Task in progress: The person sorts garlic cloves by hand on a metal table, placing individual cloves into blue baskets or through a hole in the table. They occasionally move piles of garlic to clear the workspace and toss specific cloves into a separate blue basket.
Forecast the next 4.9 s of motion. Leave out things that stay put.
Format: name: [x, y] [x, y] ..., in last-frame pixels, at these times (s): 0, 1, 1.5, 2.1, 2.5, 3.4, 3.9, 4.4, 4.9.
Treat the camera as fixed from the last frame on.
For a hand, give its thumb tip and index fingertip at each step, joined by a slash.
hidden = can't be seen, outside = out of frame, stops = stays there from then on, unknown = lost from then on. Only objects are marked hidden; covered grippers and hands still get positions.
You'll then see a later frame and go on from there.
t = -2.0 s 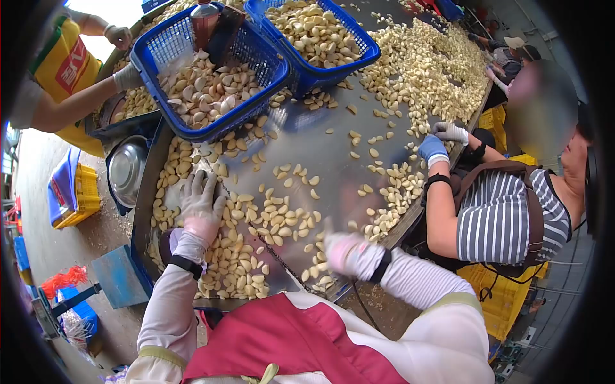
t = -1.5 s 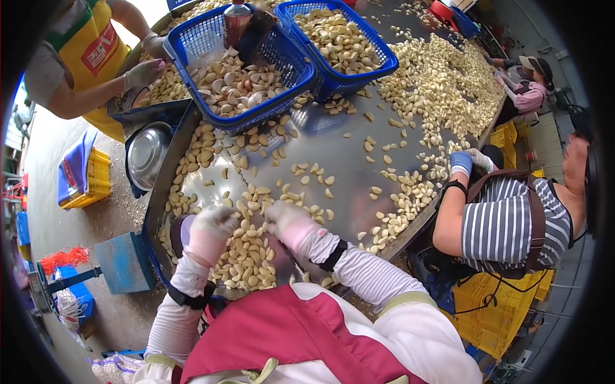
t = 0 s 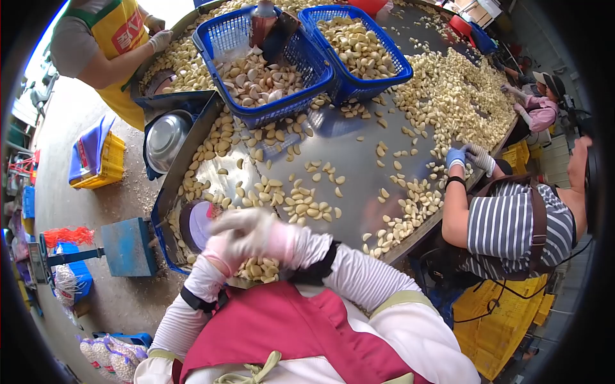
batch of peeled garlic cloves: hidden hidden hidden [392, 106] [392, 106] [392, 106] [394, 110] [343, 146] [278, 148]
single garlic clove: hidden hidden hidden [296, 132] [301, 106] hidden hidden hidden hidden
left hand: [254, 247]/[253, 234] [255, 185]/[257, 171] [253, 184]/[255, 168] [251, 185]/[255, 168] [251, 183]/[254, 167] [254, 185]/[257, 168] [255, 183]/[256, 167] [253, 183]/[256, 165] [249, 184]/[252, 167]
right hand: [237, 223]/[230, 212] [313, 162]/[312, 161] [298, 161]/[294, 153] [289, 135]/[287, 129] [297, 124]/[296, 110] [379, 108]/[385, 104] [397, 73]/[396, 76] [327, 148]/[340, 131] [305, 240]/[305, 236]

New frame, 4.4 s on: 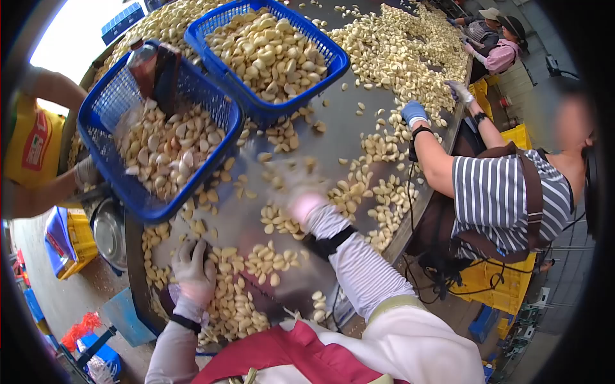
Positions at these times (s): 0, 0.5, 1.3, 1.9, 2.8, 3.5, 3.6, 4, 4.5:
batch of peeled garlic cloves: [286, 187] [213, 224] [213, 224] [213, 224] [213, 224] [213, 224] [226, 227] [219, 281] [219, 281]
left hand: [207, 262]/[202, 244] [203, 266]/[198, 250] [202, 264]/[195, 249] [200, 265]/[193, 253] [197, 279]/[197, 272] [224, 254]/[210, 240] [234, 271]/[231, 256] [214, 252]/[213, 236] [265, 302]/[275, 283]
right hand: [268, 195]/[278, 164] [281, 305]/[280, 297] [239, 242]/[240, 241] [226, 255]/[225, 246] [241, 261]/[242, 257] [237, 239]/[233, 224] [235, 229]/[232, 216] [223, 249]/[221, 237] [277, 176]/[272, 167]

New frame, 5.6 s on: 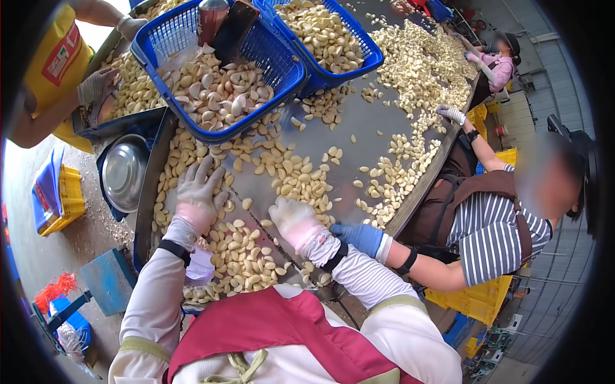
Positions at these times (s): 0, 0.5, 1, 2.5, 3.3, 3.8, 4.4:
pile of peeled garlic cloves: [240, 259] [240, 259] [240, 259] [240, 259] [240, 259] [243, 273] [214, 290]
batch of peeled garlic cloves: [300, 182] [300, 182] [300, 182] [300, 182] [284, 187] [242, 218] hidden
right hand: [279, 215]/[278, 215] [279, 229]/[275, 221] [265, 223]/[263, 221] [291, 204]/[287, 198] [286, 208]/[295, 172] [286, 272]/[274, 237] [282, 228]/[277, 220]

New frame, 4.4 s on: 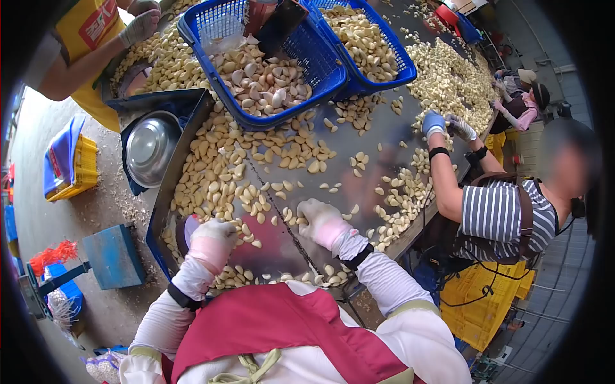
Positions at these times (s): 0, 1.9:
left hand: [237, 238]/[231, 235] [196, 242]/[194, 233]
right hand: [303, 222]/[300, 214] [307, 121]/[303, 106]

